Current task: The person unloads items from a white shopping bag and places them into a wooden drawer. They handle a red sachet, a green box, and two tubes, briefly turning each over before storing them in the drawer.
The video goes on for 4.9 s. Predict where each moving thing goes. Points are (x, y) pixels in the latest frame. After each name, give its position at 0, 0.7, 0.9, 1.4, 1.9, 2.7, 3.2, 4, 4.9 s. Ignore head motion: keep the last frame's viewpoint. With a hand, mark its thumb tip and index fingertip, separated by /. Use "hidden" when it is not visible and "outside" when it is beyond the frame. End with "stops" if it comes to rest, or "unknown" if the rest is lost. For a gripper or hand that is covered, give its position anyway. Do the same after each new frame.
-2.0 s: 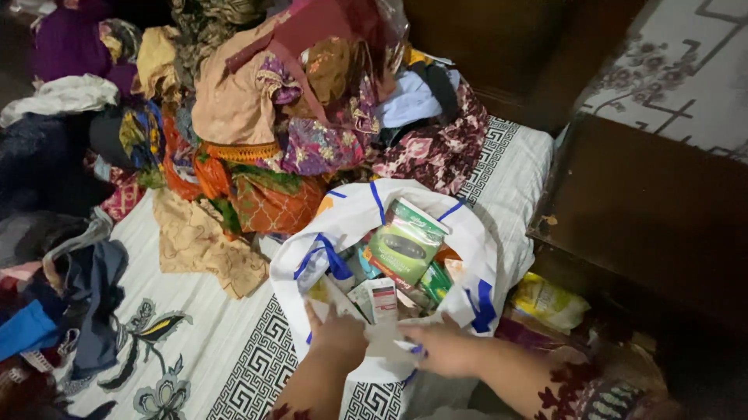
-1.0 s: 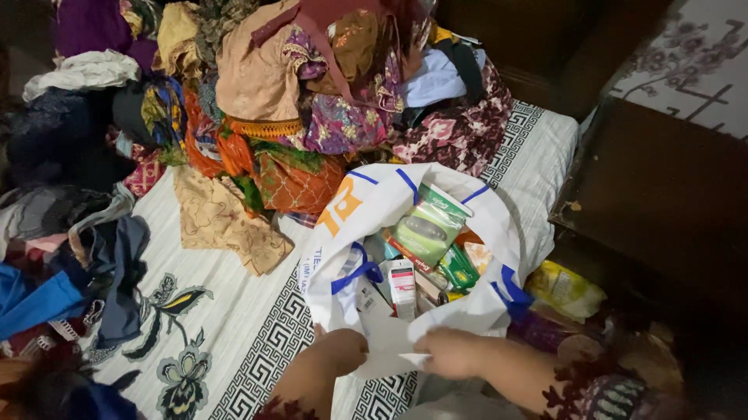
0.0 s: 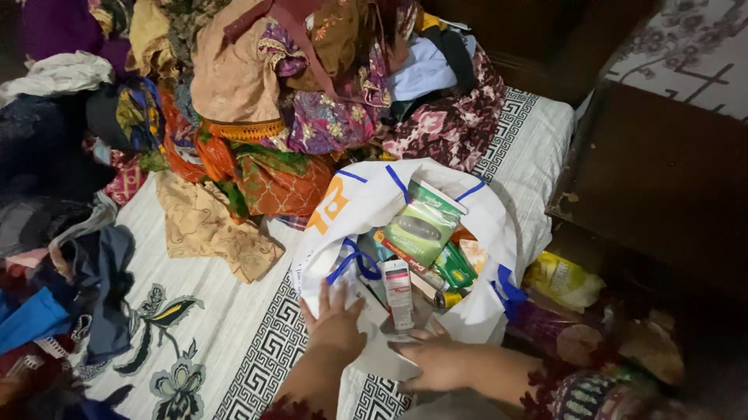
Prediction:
white shopping bag with blue handles: (407, 266) (408, 266) (406, 266) (407, 258) (410, 254) (420, 264) (434, 295) (354, 194) (354, 194)
green mosquito coil box: (423, 225) (423, 225) (423, 225) (398, 259) (406, 261) (408, 233) stops
left hand: (363, 339)/(362, 300) (358, 329)/(343, 301) (350, 326)/(336, 285) (328, 286)/(317, 242) (323, 248)/(308, 202) (349, 258)/(342, 206) (402, 296)/(405, 243) (636, 392)/(672, 325) outside
right hand: (403, 394)/(390, 344) (409, 307)/(412, 299) (437, 257)/(450, 245) (413, 265)/(418, 254) (424, 237)/(418, 224) (479, 223)/(462, 216) (585, 273)/(571, 256) outside outside

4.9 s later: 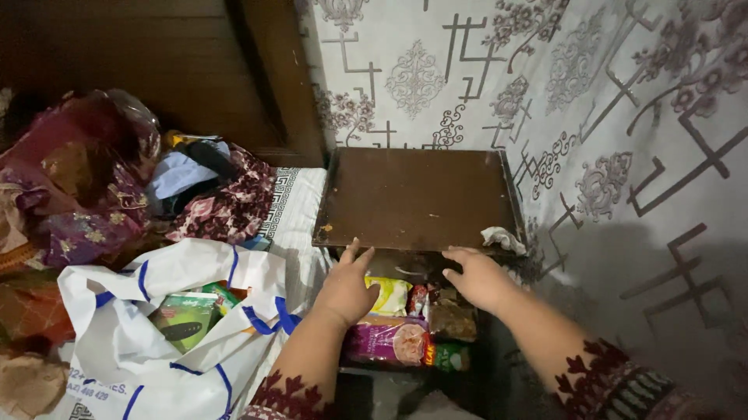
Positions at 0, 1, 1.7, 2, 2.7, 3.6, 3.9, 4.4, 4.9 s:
wooden drawer with keyhole: (415, 261) (415, 261) (415, 261) (410, 275) (411, 295) (418, 313) (418, 306) stops
left hand: (376, 289)/(370, 248) (380, 286)/(389, 265) (409, 291)/(414, 279) (415, 291)/(416, 274) (402, 338)/(400, 321) (394, 355)/(392, 348) (401, 334)/(399, 322) (392, 278)/(365, 254) (391, 232)/(369, 211)
right hand: (445, 273)/(447, 255) (423, 295)/(426, 269) (423, 287)/(421, 271) (415, 290)/(420, 276) (421, 332)/(423, 321) (444, 357)/(443, 358) (441, 341)/(446, 328) (473, 260)/(461, 263) (448, 208)/(446, 213)

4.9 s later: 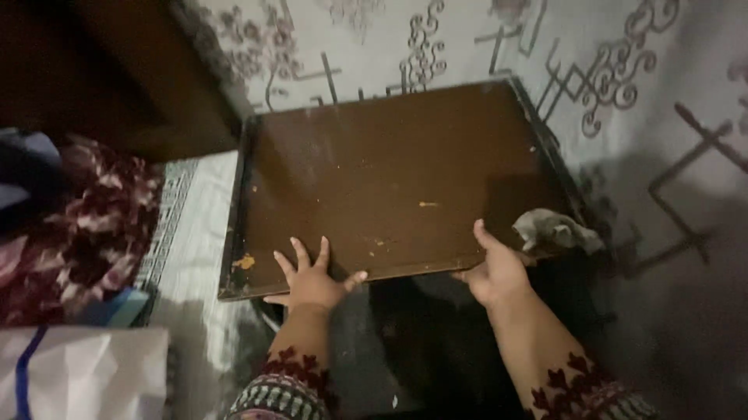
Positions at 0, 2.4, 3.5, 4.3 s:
wooden drawer with keyhole: (415, 350) (434, 324) (403, 295) (403, 295)
wooden drawer of food packets: (426, 403) (426, 403) (426, 403) (423, 368)
left hand: (370, 279)/(324, 239) (383, 268)/(336, 226) (376, 265)/(328, 223) (379, 337)/(355, 295)
right hand: (480, 220)/(470, 223) (498, 413)/outside (424, 344)/(430, 331) outside

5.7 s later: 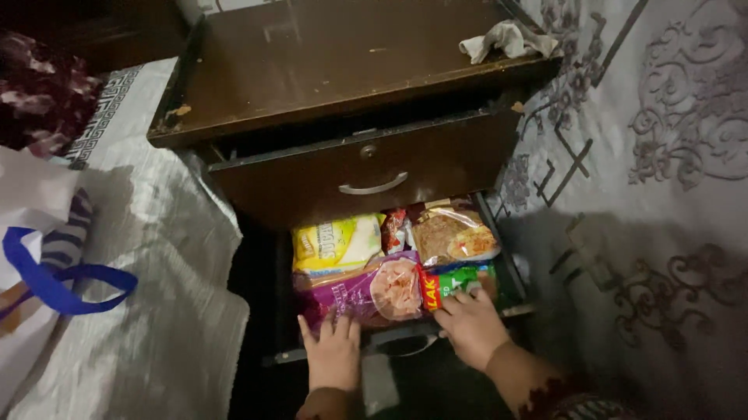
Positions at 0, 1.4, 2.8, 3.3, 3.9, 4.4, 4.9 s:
wooden drawer with keyhole: (369, 169) (369, 169) (369, 169) (369, 169) (384, 174) (400, 209) (400, 223)
wooden drawer of food packets: (395, 280) (391, 243) (387, 212) (376, 226) (376, 226) hidden hidden
left hand: (354, 340)/(355, 314) (368, 288)/(315, 288) (355, 239)/(351, 231) (359, 223)/(359, 206) (358, 215)/(357, 192) (371, 232)/(342, 203) (390, 263)/(356, 257)
right hand: (443, 334)/(436, 318) (441, 265)/(505, 250) (440, 218)/(448, 199) (384, 206)/(382, 197) (382, 206)/(382, 199) (408, 273)/(407, 275) (409, 303)/(408, 300)

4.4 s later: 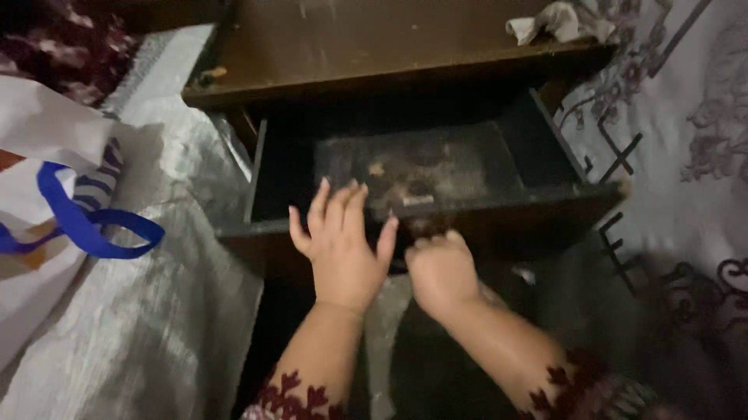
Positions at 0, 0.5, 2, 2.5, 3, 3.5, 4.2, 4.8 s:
wooden drawer with keyhole: (418, 198) (417, 212) (400, 234) stops
left hand: (387, 218)/(359, 185) (404, 252)/(369, 243) (403, 237)/(354, 180) (356, 181)/(314, 106) unknown
right hand: (421, 267)/(419, 269) (420, 296)/(419, 293) (435, 236)/(462, 175) (464, 192)/(502, 112) unknown

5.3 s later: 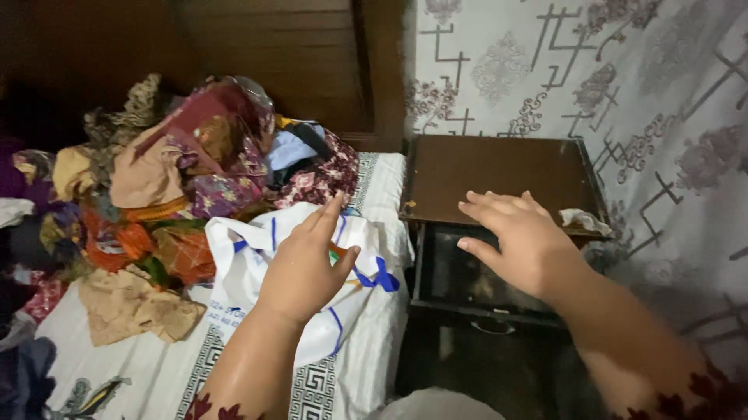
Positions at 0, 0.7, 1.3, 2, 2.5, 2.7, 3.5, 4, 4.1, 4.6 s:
white shopping bag with blue handles: (298, 274) (298, 274) (298, 274) (286, 267) (285, 263) (283, 259) (250, 239) (187, 270) stops
green mosquito coil box: (334, 257) (334, 257) (334, 257) (302, 280) (309, 288) (310, 285) (285, 263) (282, 238) (280, 240) (290, 238)
left hand: (355, 250)/(339, 194) (246, 278)/(224, 226) (233, 273)/(216, 232) (247, 258)/(239, 225) (254, 263)/(246, 233) (254, 265)/(244, 237) (249, 256)/(243, 229) (237, 228)/(210, 200) (232, 222)/(212, 195) (228, 220)/(231, 207)
right hand: (465, 245)/(466, 205) (339, 256)/(337, 219) (286, 262)/(293, 239) (311, 276)/(305, 279) (308, 288)/(306, 289) (304, 285)/(302, 283) (305, 269)/(309, 258) (297, 233)/(295, 225) (294, 234)/(292, 224) (297, 229)/(319, 184)

